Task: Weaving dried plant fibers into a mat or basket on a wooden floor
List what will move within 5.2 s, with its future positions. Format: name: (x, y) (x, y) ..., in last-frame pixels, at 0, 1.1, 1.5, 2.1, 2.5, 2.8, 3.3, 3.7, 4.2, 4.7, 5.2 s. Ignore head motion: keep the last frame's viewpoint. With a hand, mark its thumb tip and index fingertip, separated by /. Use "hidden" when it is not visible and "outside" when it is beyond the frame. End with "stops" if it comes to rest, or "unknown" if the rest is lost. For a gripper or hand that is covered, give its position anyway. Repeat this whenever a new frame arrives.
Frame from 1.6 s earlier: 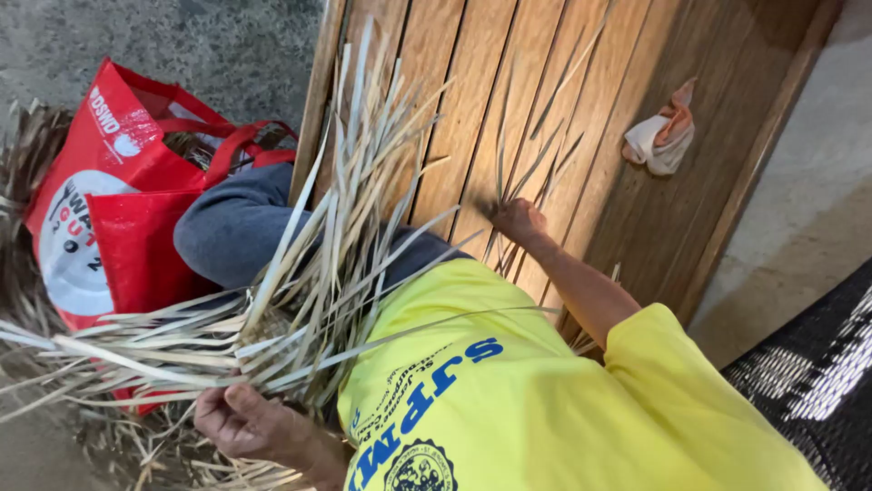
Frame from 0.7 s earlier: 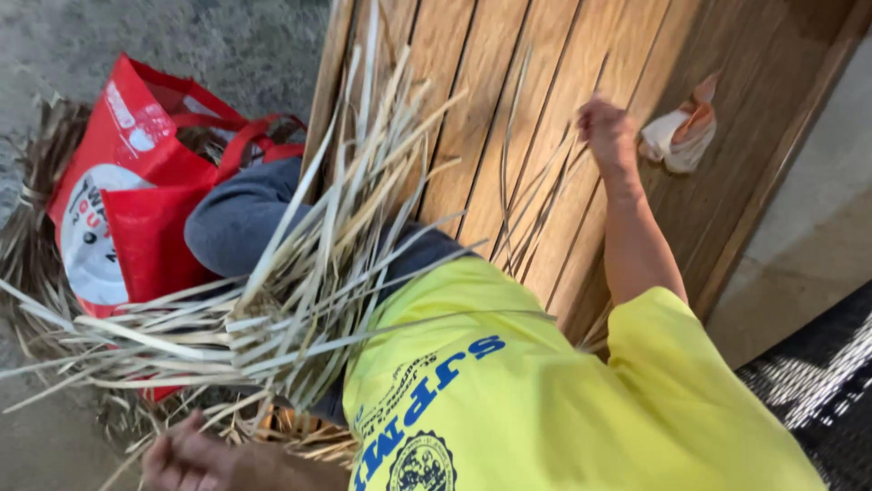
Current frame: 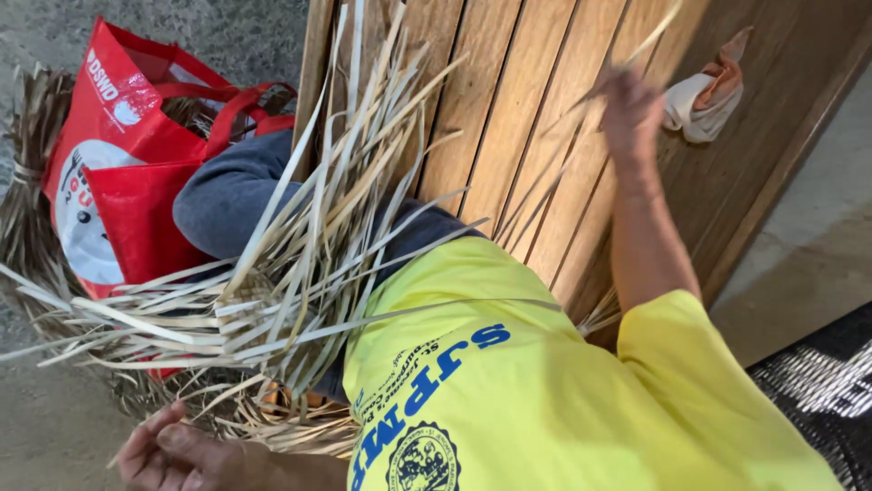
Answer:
partly woven fiber piece with loose ends: (252, 300) (249, 337) (253, 330) (271, 306) (274, 287) (279, 306) (285, 288) (277, 308) (279, 308) (285, 313) (275, 312)
short dried fiber strip: (624, 68) (178, 416) (186, 391) (220, 335) (216, 307) (232, 331) (236, 304) (216, 322) hidden hidden hidden
left hand: (161, 436)/(146, 430) outside/(181, 468) (222, 367)/(214, 359) (258, 309)/(252, 313) (272, 335)/(273, 332) (271, 323)/(275, 320) (271, 306)/(269, 309) (264, 315)/(260, 313) (262, 307)/(267, 304) (264, 303)/(260, 304) (252, 318)/(248, 316)
right hand: (651, 92)/(632, 106) (213, 323)/(219, 316) (217, 319)/(223, 316) (244, 303)/(242, 308) (205, 235)/(162, 223) (265, 323)/(238, 353) (215, 273)/(168, 254) (259, 314)/(252, 316) (275, 319)/(261, 324) (244, 338)/(244, 325) (242, 337)/(248, 298)

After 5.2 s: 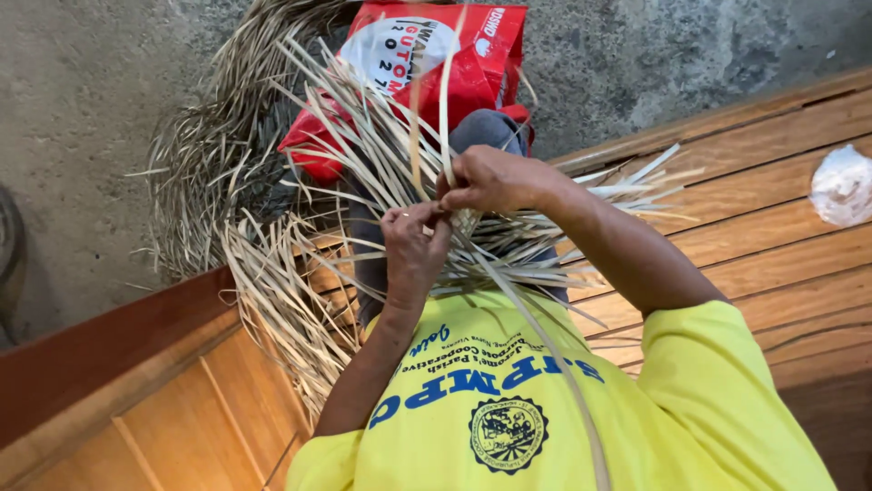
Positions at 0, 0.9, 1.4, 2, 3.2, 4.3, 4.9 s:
partly woven fiber piece with loose ends: (463, 229) (464, 234) (471, 224) (477, 226) (477, 231) (584, 220) (500, 231)
short dried fiber strip: hidden hidden hidden hidden (665, 371) (384, 224) (351, 236)
left hand: (446, 215)/(450, 211) (446, 208)/(443, 226) (458, 204)/(451, 220) (460, 204)/(448, 226) (424, 215)/(424, 218) (460, 236)/(465, 188) (264, 275)/(280, 261)
right hand: (441, 215)/(467, 205) (467, 216)/(463, 215) (449, 202)/(464, 197) (477, 210)/(491, 205) (574, 373)/(573, 382) (567, 258)/(582, 245) (509, 194)/(507, 196)

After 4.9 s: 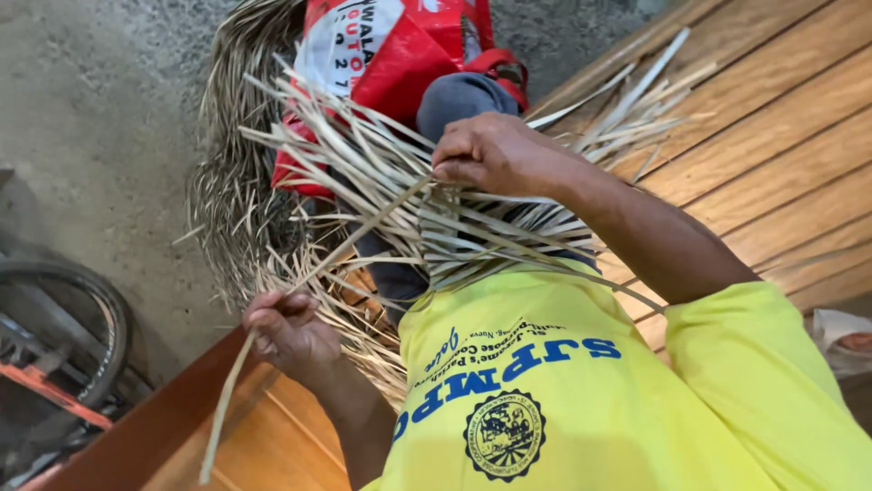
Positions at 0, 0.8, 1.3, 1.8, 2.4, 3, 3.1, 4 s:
short dried fiber strip: (341, 250) (431, 198) (442, 200) (441, 201) hidden hidden hidden hidden
left hand: (253, 322)/(270, 302) (417, 203)/(408, 194) (428, 213)/(431, 216) (429, 211)/(433, 211) (428, 213)/(431, 212) (425, 207)/(435, 197) (435, 206)/(440, 198) (420, 202)/(421, 216)
right hand: (440, 177)/(442, 178) (448, 192)/(434, 192) (431, 188)/(421, 176) (445, 201)/(442, 189) (452, 207)/(424, 177) (457, 218)/(435, 211) (458, 218)/(435, 210) (427, 211)/(447, 197)

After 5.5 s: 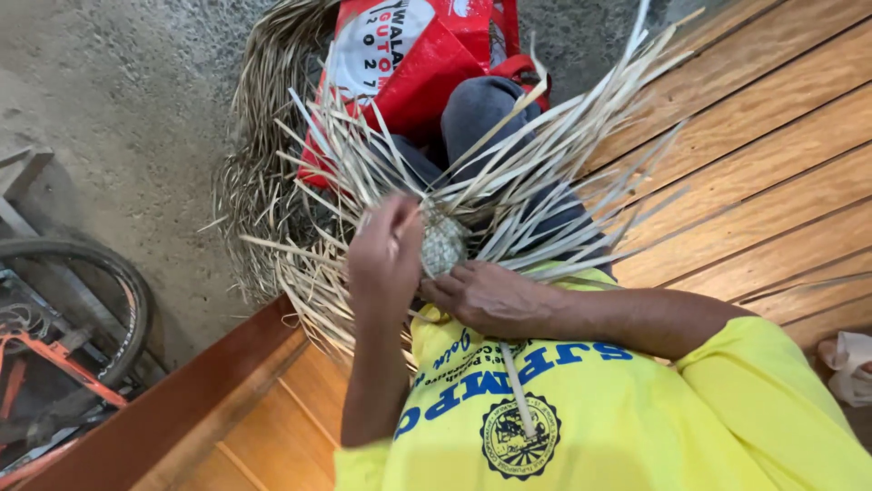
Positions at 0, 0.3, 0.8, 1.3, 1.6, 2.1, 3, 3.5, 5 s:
partly woven fiber piece with loose ends: (440, 239) (449, 239) (436, 248) (458, 205) (465, 208) (477, 212) (461, 196) stops
loose bunch of pale fiber strips: (324, 300) (324, 300) (324, 300) (324, 300) (324, 300) (324, 300) (324, 300) (324, 300) (290, 345)
left hand: (416, 211)/(421, 213) (433, 208)/(425, 208) (404, 246)/(383, 244) (410, 226)/(421, 234) (416, 226)/(423, 229) (442, 227)/(435, 225) (299, 237)/(286, 228) (310, 229)/(307, 226) (293, 283)/(323, 296)
right hand: (442, 306)/(429, 287) (416, 204)/(411, 155) (470, 344)/(453, 235) (527, 248)/(509, 195) (638, 278)/(628, 244) (800, 107)/(789, 107) (572, 172)/(568, 139) (590, 152)/(586, 124) (448, 217)/(422, 198)

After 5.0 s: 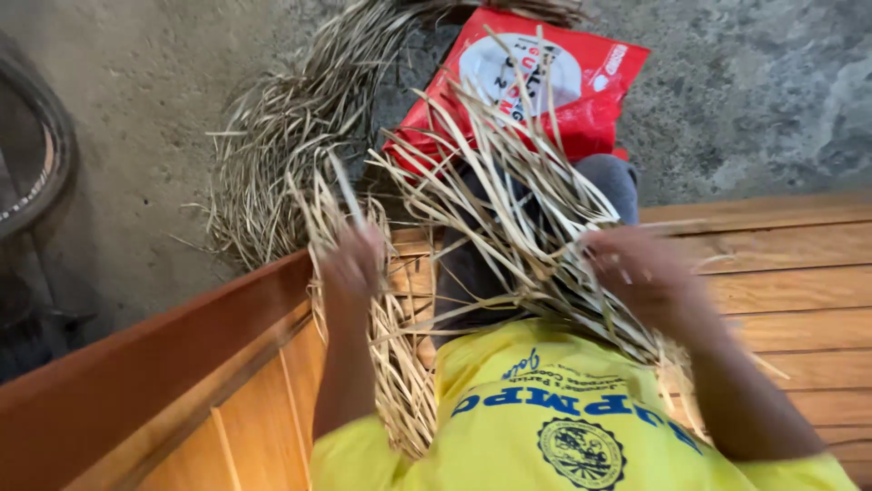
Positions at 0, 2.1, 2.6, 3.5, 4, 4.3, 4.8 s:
loose bunch of pale fiber strips: (388, 327) (378, 314) (367, 302) (384, 319) (388, 319) (382, 317) (378, 317)
left hand: (347, 243)/(375, 272) (259, 148)/(204, 140) (438, 191)/(426, 179) (373, 348)/(363, 339) (350, 355)/(345, 352) (340, 357)/(341, 356) (369, 377)/(339, 375)
right hand: (596, 272)/(591, 244) (825, 191)/(808, 180) (745, 228)/(738, 224) (719, 227)/(715, 218) (716, 238)/(711, 233) (718, 240)/(715, 231) (721, 234)/(716, 226)

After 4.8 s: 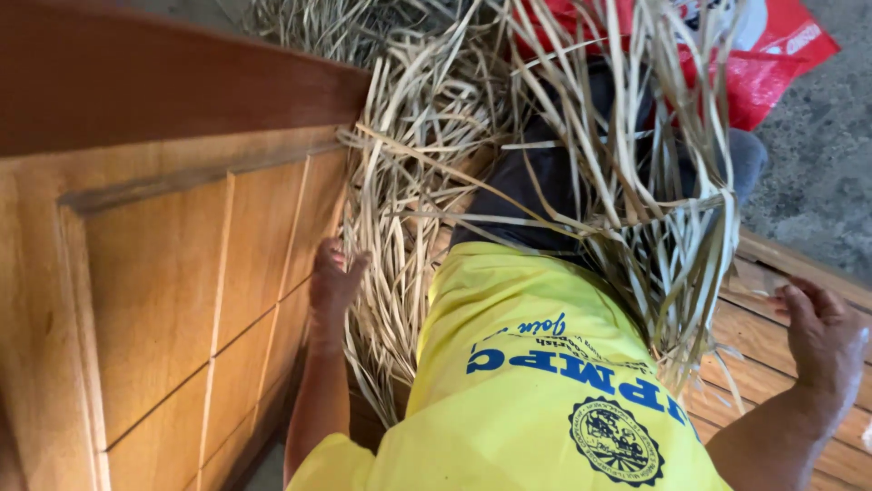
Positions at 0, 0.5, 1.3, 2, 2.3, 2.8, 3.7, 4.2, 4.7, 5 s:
long dried fiber strip: hidden hidden hidden hidden (390, 76) (469, 121) hidden hidden hidden outside
loose bunch of pale fiber strips: (402, 205) (401, 194) (374, 199) (406, 169) (418, 140) (447, 116) stops
left hand: (367, 259)/(335, 243) (399, 283)/(366, 278) (329, 309)/(312, 301) (367, 206)/(351, 191) (391, 102)/(376, 95) (419, 175)/(423, 170) (390, 181)/(398, 173) unknown
right hand: (795, 292)/(792, 283) (786, 283)/(787, 273) (792, 272)/(794, 261) (791, 262)/(793, 248) (738, 224)/(745, 201) (526, 197)/(511, 161) unknown

